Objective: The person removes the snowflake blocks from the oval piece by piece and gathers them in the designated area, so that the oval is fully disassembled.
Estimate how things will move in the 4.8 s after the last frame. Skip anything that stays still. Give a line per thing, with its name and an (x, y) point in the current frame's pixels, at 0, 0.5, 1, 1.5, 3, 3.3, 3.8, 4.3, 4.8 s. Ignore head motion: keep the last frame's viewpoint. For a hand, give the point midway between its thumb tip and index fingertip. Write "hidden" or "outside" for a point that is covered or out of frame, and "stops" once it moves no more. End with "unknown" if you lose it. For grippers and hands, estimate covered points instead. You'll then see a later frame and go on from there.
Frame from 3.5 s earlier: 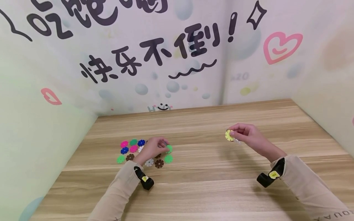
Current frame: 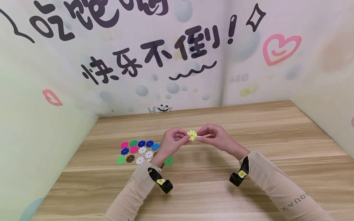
yellow snowflake block: (192, 135) (191, 138) (182, 139) (151, 143) (132, 167) stops
white snowflake block: (200, 137) (201, 137) (204, 131) (212, 135) (211, 138) (206, 140) (196, 143) (192, 144) hidden
left hand: (189, 137) (191, 137) (178, 138) (150, 141) (133, 164) (142, 155) (178, 145) (189, 145) unknown
right hand: (197, 137) (196, 139) (205, 133) (211, 136) (209, 139) (205, 140) (195, 143) (191, 143) unknown

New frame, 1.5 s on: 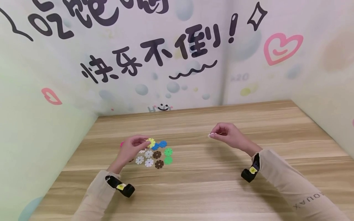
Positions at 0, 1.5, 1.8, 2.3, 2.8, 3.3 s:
yellow snowflake block: (150, 142) (132, 167) stops
white snowflake block: (212, 135) (211, 138) (206, 140) (196, 143) (192, 144) hidden
left hand: (150, 140) (132, 163) (142, 155) (178, 145) (190, 145) unknown
right hand: (211, 136) (210, 139) (205, 140) (195, 143) (191, 143) unknown

